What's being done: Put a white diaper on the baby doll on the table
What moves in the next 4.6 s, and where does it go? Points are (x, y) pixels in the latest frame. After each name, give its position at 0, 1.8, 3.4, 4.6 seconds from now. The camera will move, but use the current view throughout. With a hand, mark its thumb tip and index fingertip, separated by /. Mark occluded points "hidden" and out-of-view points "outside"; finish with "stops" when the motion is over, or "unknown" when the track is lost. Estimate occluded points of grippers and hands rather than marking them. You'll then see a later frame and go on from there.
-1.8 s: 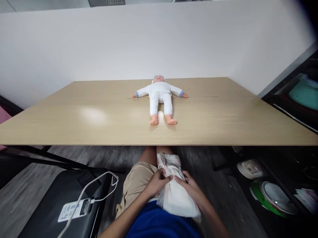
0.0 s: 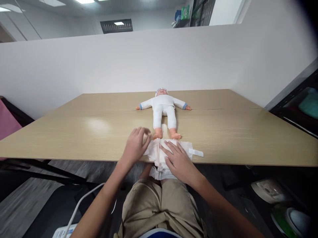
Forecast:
baby doll in white clothes: (163, 104) (157, 97) (161, 104) (161, 104)
white diaper: (166, 157) (163, 120) (163, 122) (162, 116)
left hand: (150, 136)/(150, 134) (167, 103)/(170, 95) (158, 132)/(158, 124) (156, 105)/(156, 109)
right hand: (167, 156)/(159, 146) (165, 108)/(163, 110) (171, 132)/(169, 123) (168, 106)/(169, 107)

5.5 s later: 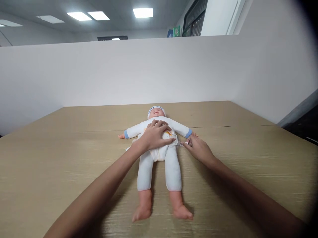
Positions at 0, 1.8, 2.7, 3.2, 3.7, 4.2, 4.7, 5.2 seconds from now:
left hand: (175, 139)/(172, 131) (148, 128)/(141, 137) (151, 155)/(152, 158) (159, 160)/(149, 163) (157, 160)/(153, 162) (154, 158)/(150, 150) (156, 155)/(156, 152) (151, 149)/(151, 149)
right hand: (182, 142)/(188, 144) (144, 138)/(152, 137) (159, 163)/(160, 162) (164, 162)/(167, 166) (160, 165)/(164, 162) (166, 158)/(171, 156) (166, 156)/(169, 158) (164, 153)/(166, 157)

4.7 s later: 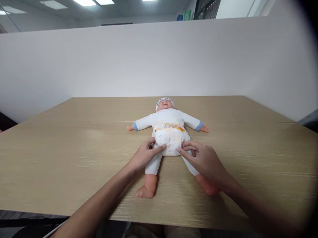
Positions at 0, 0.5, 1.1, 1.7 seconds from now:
left hand: (168, 146)/(166, 143) (163, 140)/(162, 140) (160, 142)/(156, 140) (150, 123)/(147, 119)
right hand: (178, 148)/(180, 150) (177, 144)/(177, 148) (182, 147)/(183, 147) (184, 121)/(185, 120)

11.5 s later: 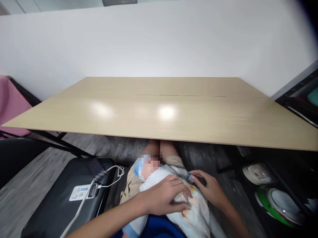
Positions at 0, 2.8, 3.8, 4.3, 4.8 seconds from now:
baby doll in white clothes: (166, 185) (164, 193) (165, 197) (178, 197) (173, 146)
white diaper: (194, 208) (169, 152) (169, 152) hidden hidden
left hand: (192, 213)/(190, 201) (208, 236)/(210, 216) (143, 207)/(149, 198) (146, 191)/(142, 168) (149, 141)/(151, 126)
right hand: (191, 176)/(189, 175) (185, 172)/(188, 161) (170, 171)/(166, 166) (197, 171)/(188, 157) (202, 141)/(198, 133)

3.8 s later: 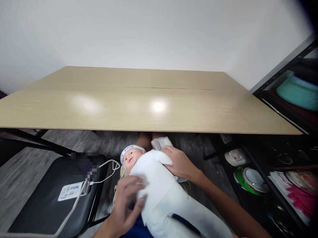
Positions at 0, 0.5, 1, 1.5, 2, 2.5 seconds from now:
baby doll in white clothes: (159, 185) (171, 183) (166, 138) (159, 108) (157, 90) (156, 84)
left hand: (138, 196)/(143, 187) (140, 182)/(136, 160) (141, 134)/(143, 120) (141, 104)/(134, 103) (142, 88)/(136, 85) (136, 85)/(132, 81)
right hand: (163, 162)/(159, 157) (188, 158)/(180, 146) (192, 131)/(189, 125) (179, 105)/(180, 104) (176, 90)/(175, 88) (174, 86)/(177, 84)

